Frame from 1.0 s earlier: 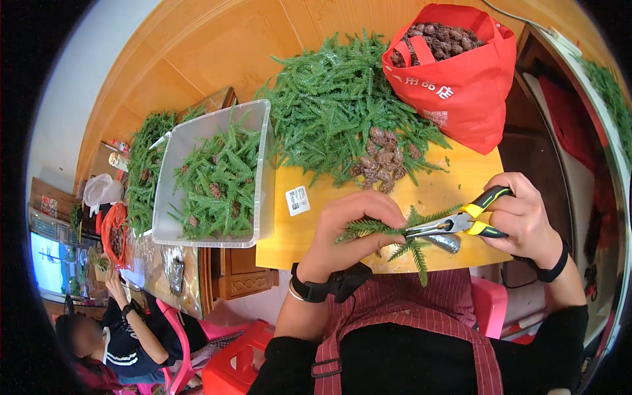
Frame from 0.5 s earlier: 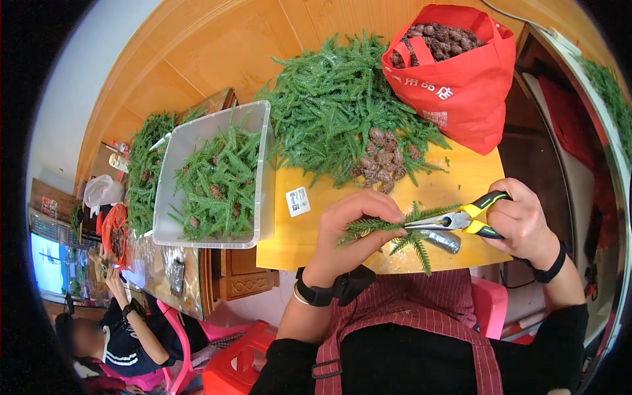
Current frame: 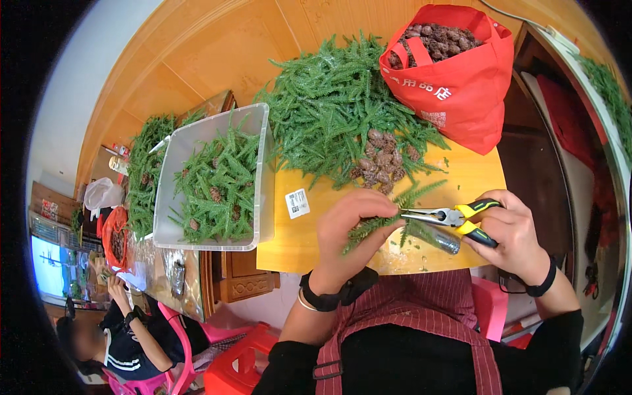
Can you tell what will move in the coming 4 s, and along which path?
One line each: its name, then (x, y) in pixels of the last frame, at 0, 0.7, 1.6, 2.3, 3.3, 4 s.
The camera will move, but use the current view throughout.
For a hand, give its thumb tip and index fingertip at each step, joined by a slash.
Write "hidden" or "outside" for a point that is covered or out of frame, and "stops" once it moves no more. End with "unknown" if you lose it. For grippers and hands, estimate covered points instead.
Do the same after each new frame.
yellow and black needle-nose pliers: (455, 217) (451, 218) (451, 213) (479, 195) (459, 195) (459, 195)
green artificial pine sprig: (396, 216) (393, 208) (392, 217) (341, 203) hidden hidden
left hand: (398, 223)/(391, 212) (394, 214)/(387, 207) (394, 217)/(385, 200) (327, 194)/(318, 177) (305, 160)/(311, 141) (329, 187)/(332, 181)
right hand: (471, 239)/(482, 229) (464, 239)/(476, 233) (461, 245)/(475, 233) (490, 215)/(500, 215) (489, 205)/(490, 203) (435, 70)/(429, 59)

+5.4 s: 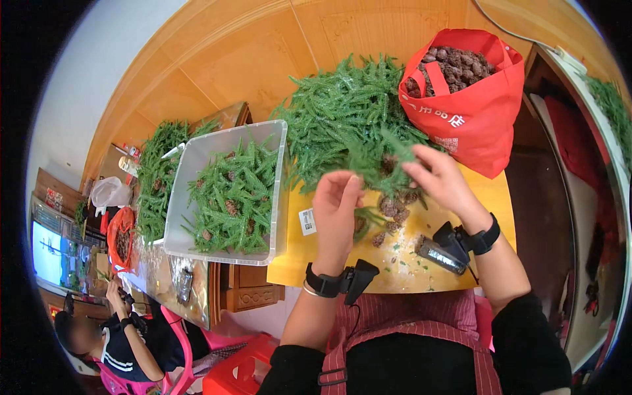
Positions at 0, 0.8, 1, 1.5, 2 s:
green artificial pine sprig: (389, 163) (428, 175) (429, 170) (435, 177) (431, 196)
green artificial pine sprig: hidden (377, 182) (381, 177) (358, 223) (358, 223)
left hand: (351, 180)/(347, 172) (380, 188)/(379, 177) (377, 179)/(377, 169) (428, 211)/(427, 193) (419, 210)/(418, 200)
right hand: (409, 166)/(402, 158) (455, 172)/(452, 165) (460, 170)/(459, 159) (450, 183)/(447, 173) (445, 191)/(444, 179)

